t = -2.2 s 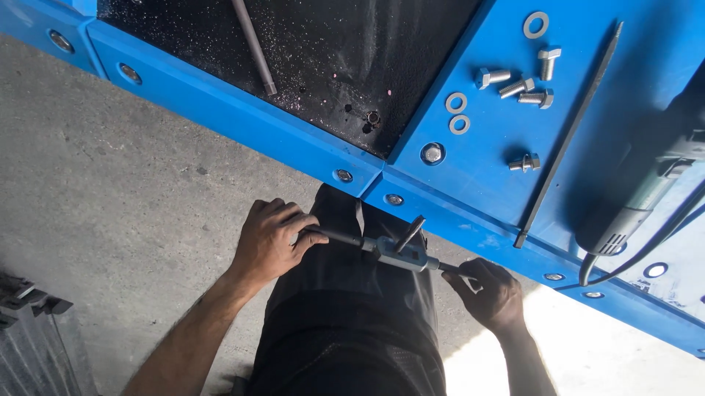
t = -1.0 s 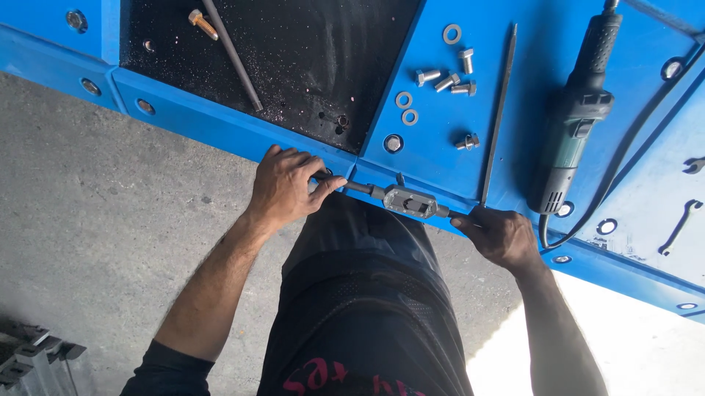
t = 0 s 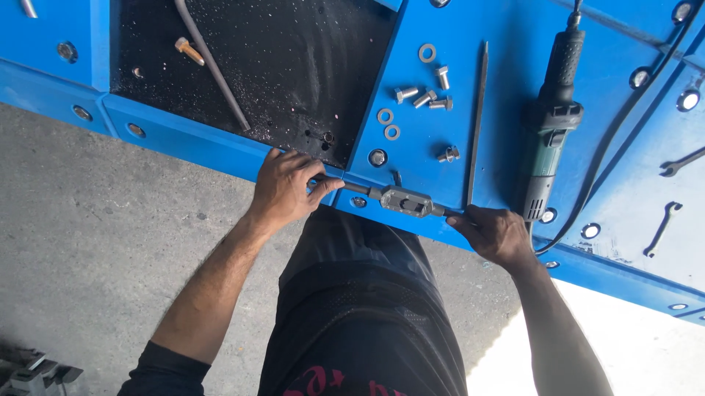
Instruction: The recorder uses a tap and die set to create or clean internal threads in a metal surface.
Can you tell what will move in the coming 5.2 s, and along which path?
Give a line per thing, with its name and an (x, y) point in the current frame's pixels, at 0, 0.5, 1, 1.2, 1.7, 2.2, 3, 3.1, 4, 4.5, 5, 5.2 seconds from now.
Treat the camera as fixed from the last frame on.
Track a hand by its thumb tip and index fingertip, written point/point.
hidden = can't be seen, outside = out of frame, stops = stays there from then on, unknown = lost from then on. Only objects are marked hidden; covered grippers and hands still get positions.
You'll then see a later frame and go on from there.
tap wrench with tap: (407, 202) (421, 225) (509, 58) (545, 36) (497, 57) stops
rusty hex bolt: (189, 51) (189, 51) (189, 51) (189, 51) (189, 51) (132, 82) (270, 166) (294, 157) (305, 156) stops
left hand: (339, 187)/(320, 179) (361, 200)/(350, 187) (330, 189)/(320, 185) (321, 189)/(313, 185) (268, 140)/(262, 140) (165, 74)/(148, 74) (260, 170)/(261, 164) (243, 157)/(245, 153) (227, 154)/(231, 154) (226, 151)/(231, 151) stops
right hand: (449, 219)/(463, 224) (457, 250)/(460, 250) (494, 124)/(491, 131) (518, 114)/(526, 114) (459, 155)/(469, 138) (344, 170)/(352, 159) (292, 177)/(304, 167) (306, 166)/(319, 158) (319, 164)/(325, 152) (320, 161)/(333, 158) (317, 165)/(326, 154) (317, 159)/(334, 156)

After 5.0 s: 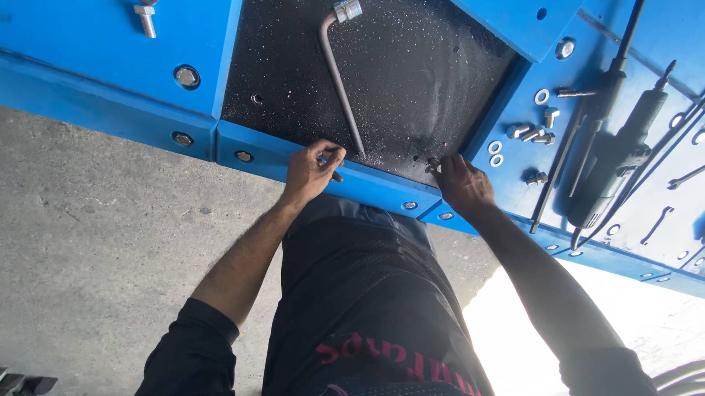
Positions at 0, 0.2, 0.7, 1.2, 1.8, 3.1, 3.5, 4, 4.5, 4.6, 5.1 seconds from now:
L-shaped socket wrench: (338, 85) (338, 85) (338, 85) (338, 85) (344, 92) (488, 152) (476, 173) (435, 172) (424, 137) (413, 134) (405, 134)
left hand: (344, 153)/(342, 154) (343, 153)/(341, 154) (341, 150)/(339, 152) (337, 150)/(336, 152) (356, 82)/(342, 94) (442, 165)/(444, 143) (440, 159)/(454, 135) (404, 179)/(400, 187) (325, 127)/(346, 132) (330, 131)/(347, 131) (325, 131)/(356, 129)
right hand: (434, 175)/(442, 165) (430, 169)/(445, 166) (432, 172)/(447, 168) (426, 171)/(441, 168) (430, 162)/(438, 160) (512, 160)/(523, 151) (494, 191)/(504, 201) (427, 198)/(410, 217) (402, 122)/(398, 145) (407, 118)/(397, 130) (425, 131)/(431, 146)

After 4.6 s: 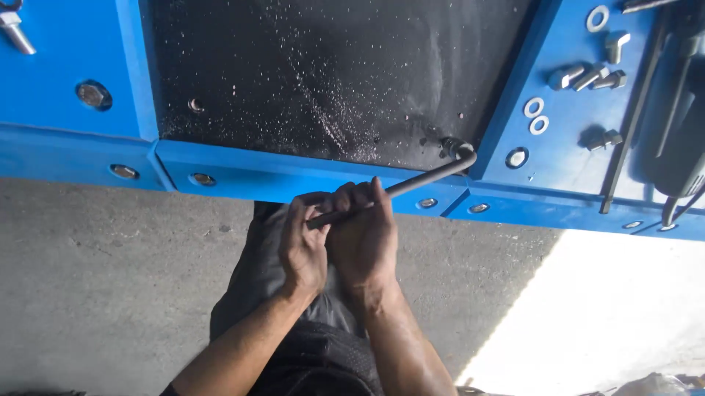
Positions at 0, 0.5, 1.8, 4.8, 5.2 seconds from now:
L-shaped socket wrench: (402, 188) (391, 189) (415, 182) (501, 198) (501, 266)
left hand: (293, 202)/(319, 192) (273, 217)/(315, 206) (282, 151)/(330, 173) unknown
right hand: (383, 178)/(368, 201) (413, 190)/(429, 202) (464, 186)/(467, 203) (444, 209)/(469, 200) (502, 249)/(531, 232)

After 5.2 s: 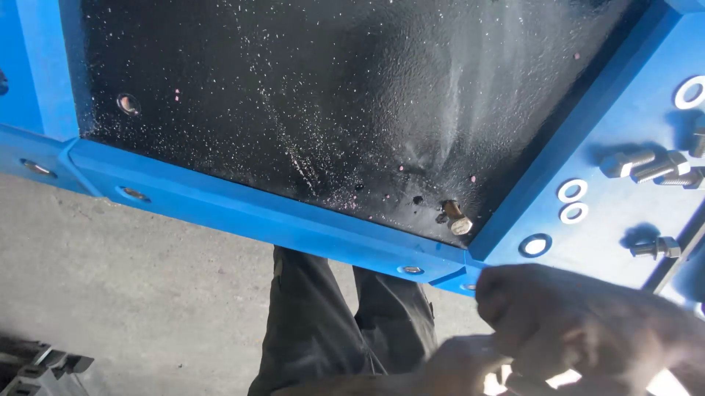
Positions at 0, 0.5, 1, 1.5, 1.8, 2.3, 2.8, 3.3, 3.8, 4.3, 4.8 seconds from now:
L-shaped socket wrench: (523, 385) (535, 385) (546, 385) (557, 385) (545, 388) (551, 392) (532, 386) outside outside outside outside
rusty hex bolt: (456, 217) (472, 213) (443, 210) (407, 206) (408, 220) (378, 218) (399, 240) (453, 183) (444, 159) (471, 167) (444, 167)
left hand: (503, 374)/(501, 368) (479, 224)/(470, 202) (486, 195)/(459, 221) (387, 207)/(407, 224) (379, 214)/(415, 243) (391, 230)/(399, 245) (419, 251)/(387, 260) (455, 191)/(435, 162) (456, 170)/(461, 151) (473, 175)/(471, 150) (450, 158)/(424, 153)
right hand: (532, 378)/(589, 360) (506, 391)/(531, 361) (512, 375)/(529, 349) (522, 361)/(530, 352) (520, 366)/(522, 353) (543, 332)/(521, 354) (547, 292)/(522, 334) (519, 317)/(501, 354) (565, 330)/(534, 359) (594, 343)/(558, 368) (635, 373)/(594, 393)

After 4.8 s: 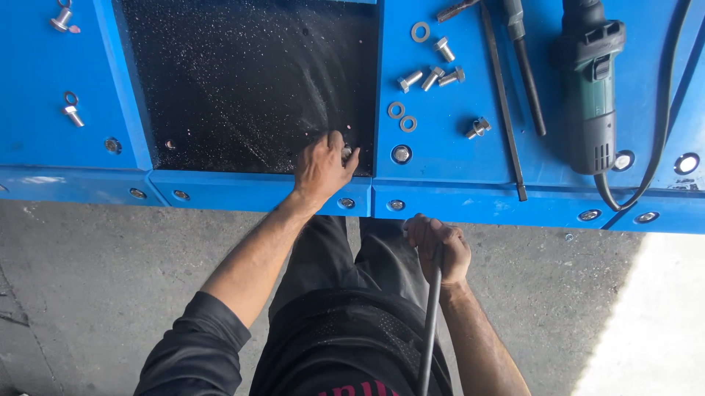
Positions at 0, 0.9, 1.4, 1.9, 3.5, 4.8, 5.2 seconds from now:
rusty hex bolt: (346, 152) (444, 128) stops
silver hex bolt: (409, 80) (409, 80) (357, 106) (335, 167) (356, 169) (355, 146) (355, 143)
left hand: (355, 152)/(338, 149) (417, 123)/(407, 107) (364, 109)/(359, 99) (344, 162)/(339, 154) (369, 170)/(361, 159) (361, 150)/(351, 141) (360, 148)/(352, 141)
right hand: (438, 226)/(435, 255) (460, 231)/(451, 261) (461, 228)/(454, 255) (447, 220)/(443, 250) unknown

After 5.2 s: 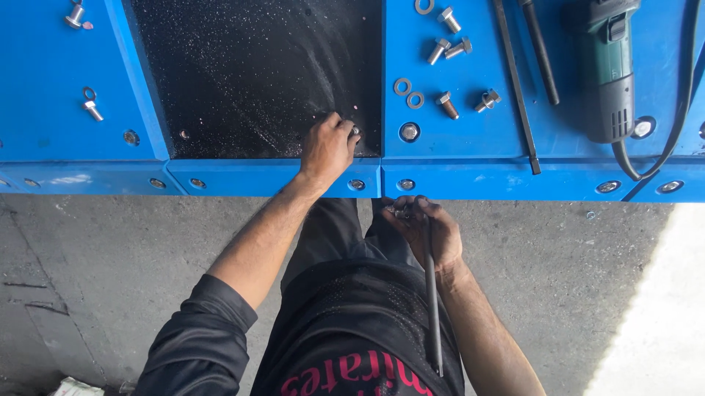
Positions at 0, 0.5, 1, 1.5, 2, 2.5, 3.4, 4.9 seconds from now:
L-shaped socket wrench: (432, 288) (431, 285) (430, 286) (427, 290) (391, 241) (441, 124) (414, 66) (424, 118)
left hand: (358, 137)/(350, 130) (351, 138)/(360, 128) (357, 143)/(349, 127) (351, 138)/(350, 128) (351, 132)/(348, 119) (339, 213)/(338, 209) (384, 152)/(374, 135) (372, 147)/(374, 128)
right hand: (422, 199)/(409, 202) (421, 197)/(411, 202) (423, 198)/(415, 206) (416, 201)/(405, 203) (376, 233)/(373, 229) (372, 155)/(373, 132) (393, 138)/(389, 124) (456, 114)/(476, 92)

